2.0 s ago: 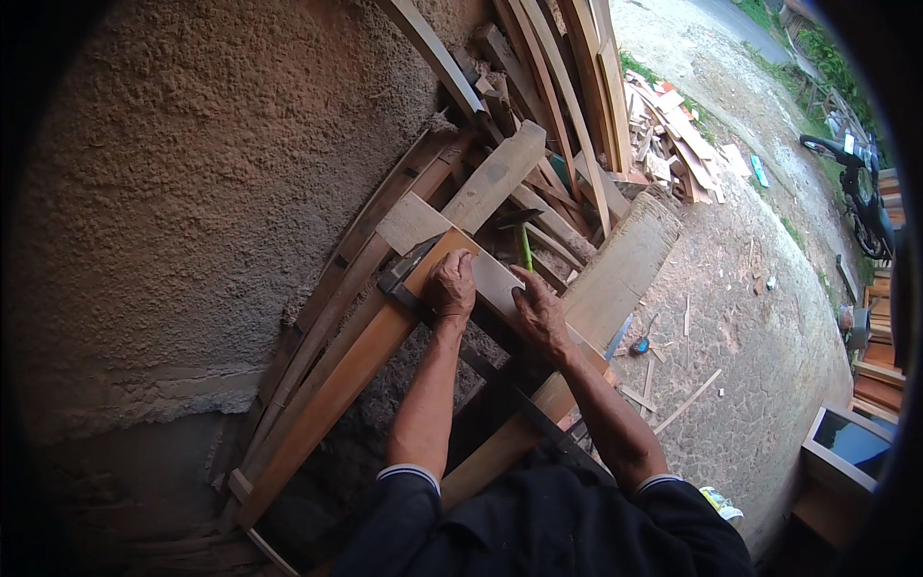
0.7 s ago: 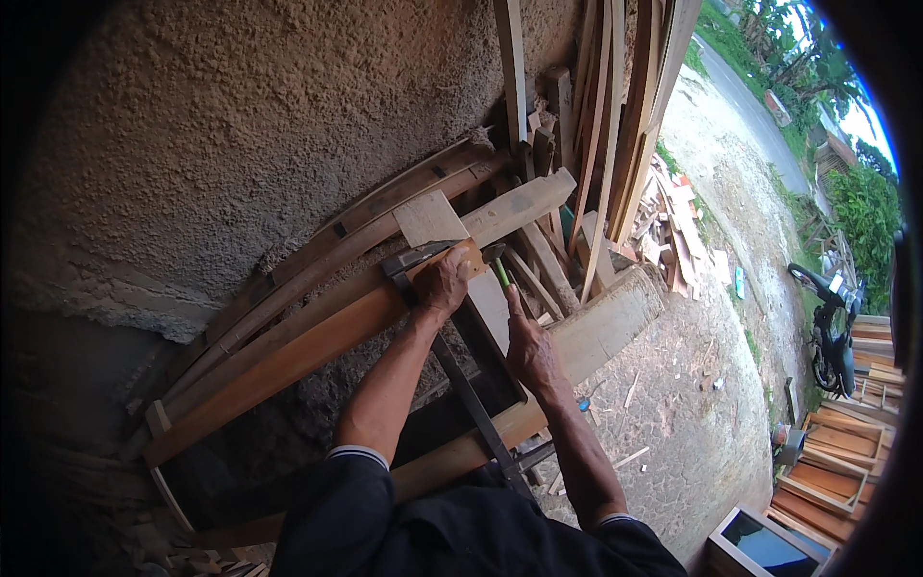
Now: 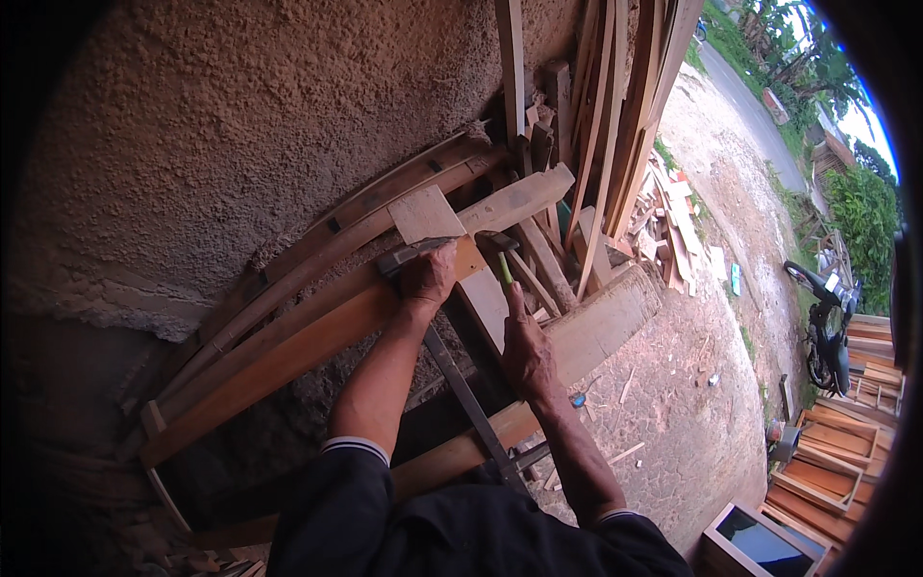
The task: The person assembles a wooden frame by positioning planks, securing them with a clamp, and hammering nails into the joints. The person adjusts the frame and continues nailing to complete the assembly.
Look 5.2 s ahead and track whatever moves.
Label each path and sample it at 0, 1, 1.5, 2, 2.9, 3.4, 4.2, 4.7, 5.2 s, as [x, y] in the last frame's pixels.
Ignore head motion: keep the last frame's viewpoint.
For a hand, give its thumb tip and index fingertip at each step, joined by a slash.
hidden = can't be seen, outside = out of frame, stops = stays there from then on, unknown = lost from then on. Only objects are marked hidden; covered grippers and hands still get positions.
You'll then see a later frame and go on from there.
left hand: [451, 251]/[452, 250] [452, 251]/[451, 250] [451, 250]/[450, 250] [454, 250]/[452, 249] [454, 269]/[459, 256] [445, 281]/[462, 268] [464, 299]/[467, 299] [454, 272]/[453, 272] [455, 273]/[451, 272]
right hand: [513, 326]/[516, 280] [510, 326]/[509, 286] [506, 329]/[504, 284] [508, 330]/[503, 286] [486, 314]/[488, 294] [471, 307]/[476, 302] [474, 296]/[472, 302] [492, 312]/[494, 296] [506, 331]/[514, 295]

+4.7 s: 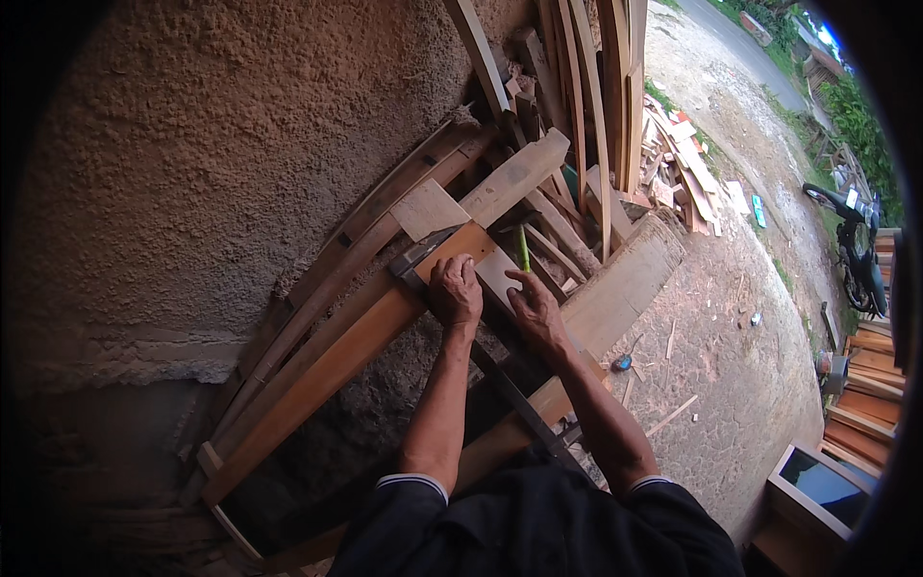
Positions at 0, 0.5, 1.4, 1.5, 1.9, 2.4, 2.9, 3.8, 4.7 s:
green-handled hammer: [522, 247] [525, 256] [496, 267] [497, 268] [494, 266] stops
left hand: [467, 260]/[467, 260] [468, 261]/[465, 260] [463, 259]/[464, 260] [459, 253]/[460, 254] [451, 245]/[451, 248] stops
right hand: [512, 292]/[511, 276] [528, 309]/[528, 270] [526, 321]/[513, 276] [527, 319]/[513, 275] [524, 316]/[511, 273] stops

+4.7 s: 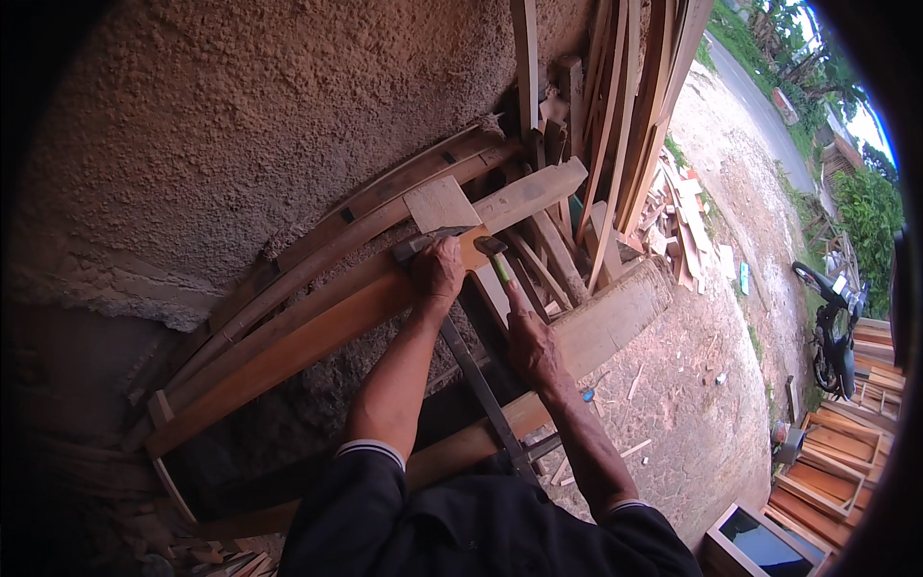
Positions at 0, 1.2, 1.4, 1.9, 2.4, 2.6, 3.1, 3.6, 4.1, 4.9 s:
green-handled hammer: [500, 268] [497, 267] [498, 272] [509, 270] [522, 240] [516, 239] [520, 244] [531, 252] [553, 268] [500, 259]
left hand: [457, 244]/[455, 246] [457, 245]/[455, 246] [459, 241]/[455, 241] [464, 252]/[454, 238] [485, 279]/[489, 249] [486, 280]/[492, 256] [486, 277]/[487, 276] [469, 253]/[467, 254] stops
right hand: [519, 324]/[514, 279] [520, 325]/[509, 282] [526, 323]/[514, 280] [520, 321]/[518, 283] [499, 288]/[501, 276] [497, 290]/[501, 283] [495, 278]/[495, 282] [507, 290]/[509, 272] [528, 309]/[534, 287] [517, 319]/[516, 275]

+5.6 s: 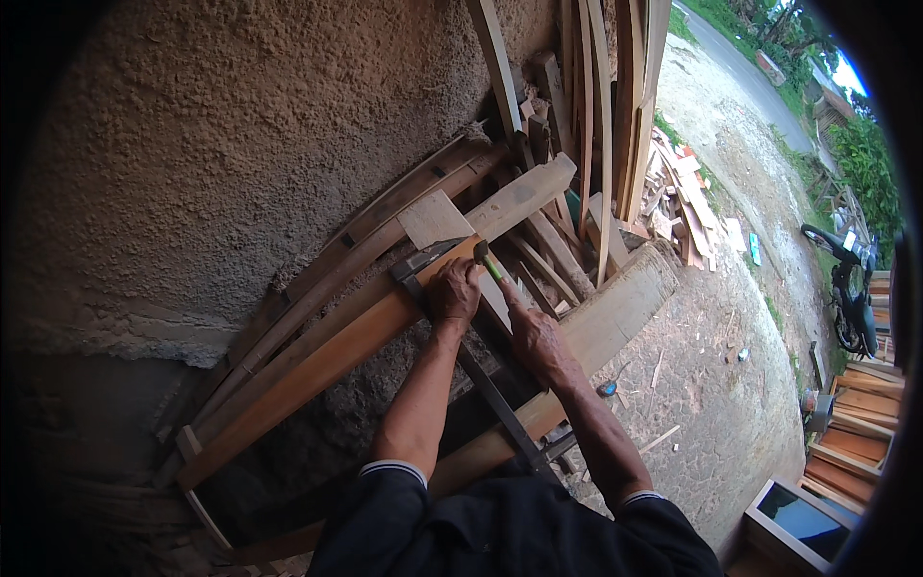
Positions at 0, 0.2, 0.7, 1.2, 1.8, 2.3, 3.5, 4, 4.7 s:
green-handled hammer: [493, 268] [497, 265] [493, 261] [497, 266] [498, 263] [493, 270] [494, 269] [642, 304] [632, 321]
left hand: [470, 264]/[471, 262] [454, 255]/[454, 251] [450, 255]/[447, 255] [452, 256]/[448, 255] [452, 256]/[447, 259] [452, 257]/[448, 260] [461, 255]/[449, 255] [451, 251]/[445, 246] [592, 334]/[611, 348]
right hand: [521, 325]/[510, 279] [522, 321]/[514, 274] [519, 318]/[510, 275] [519, 316]/[511, 272] [521, 317]/[513, 274] [519, 321]/[511, 277] [526, 318]/[513, 279] [622, 328]/[642, 311] [601, 383]/[604, 379]

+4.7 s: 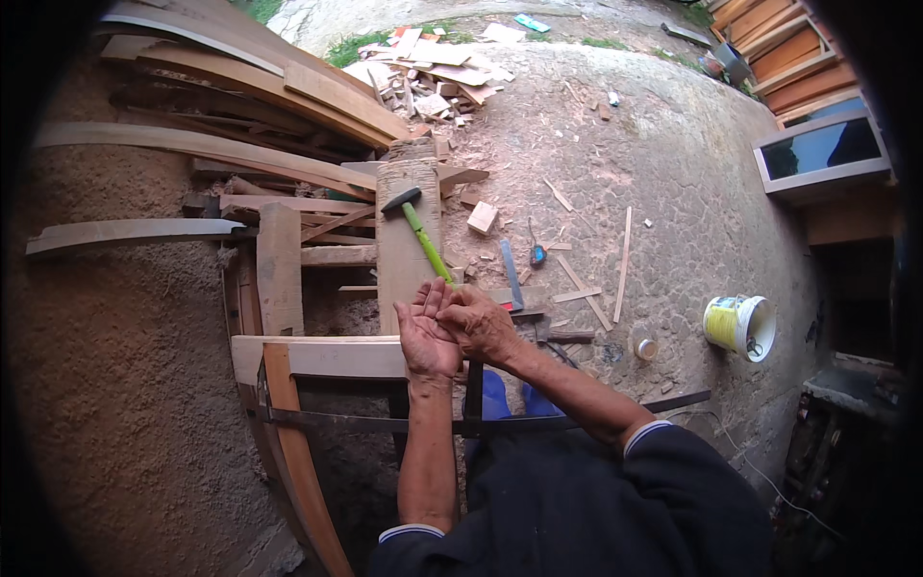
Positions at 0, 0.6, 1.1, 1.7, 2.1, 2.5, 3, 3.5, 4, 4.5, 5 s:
long metal bar clamp: [469, 427] [469, 427] [469, 427] [475, 425] [462, 412] [455, 410] [465, 411] [466, 410] [455, 421] stops
left hand: [392, 303]/[428, 285] [487, 355]/[480, 337] [467, 411]/[462, 399] [445, 420]/[470, 404] [453, 406]/[462, 397] [447, 409]/[464, 397] [445, 409]/[464, 400] [443, 410]/[467, 396] [429, 415]/[466, 397] [418, 413]/[446, 398] [413, 413]/[442, 392]
right hand: [443, 325]/[444, 317] [612, 339]/[610, 338] [613, 346]/[612, 347] [509, 374]/[483, 373] [511, 368]/[486, 336] [517, 366]/[492, 360] [512, 370]/[485, 342] [510, 364]/[491, 333] [503, 368]/[478, 344] [489, 377]/[472, 367] [497, 375]/[480, 372]

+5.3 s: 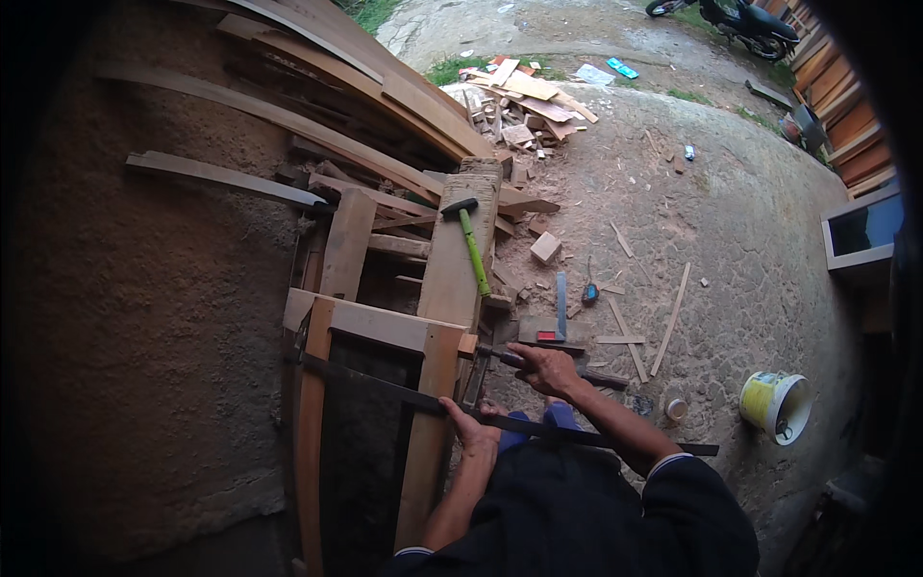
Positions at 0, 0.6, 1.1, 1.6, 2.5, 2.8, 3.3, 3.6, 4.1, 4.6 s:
long metal bar clamp: [477, 417] [470, 411] [465, 407] [448, 304] [444, 267] [449, 249] [367, 317] hidden hidden hidden
rectangular wooden frame: [362, 454] [362, 454] [362, 454] [362, 454] [362, 454] [362, 454] [381, 509] [378, 517] [380, 525] [382, 529]
left hand: [436, 400]/[478, 393] [443, 399]/[483, 390] [455, 385]/[472, 380] [412, 281]/[436, 268] [454, 503]/[469, 496] [427, 559]/[446, 535] [424, 560]/[432, 541] [420, 562]/[430, 539] outside/[429, 556] [415, 576]/[416, 559]
right hand: [516, 375]/[509, 345] [542, 358]/[537, 359] [546, 380]/[543, 366] [512, 325]/[523, 314] [512, 275]/[516, 257] [520, 259]/[520, 243] [343, 359]/[332, 351] [306, 446]/[303, 435] [308, 468]/[316, 454] [311, 474]/[320, 454]

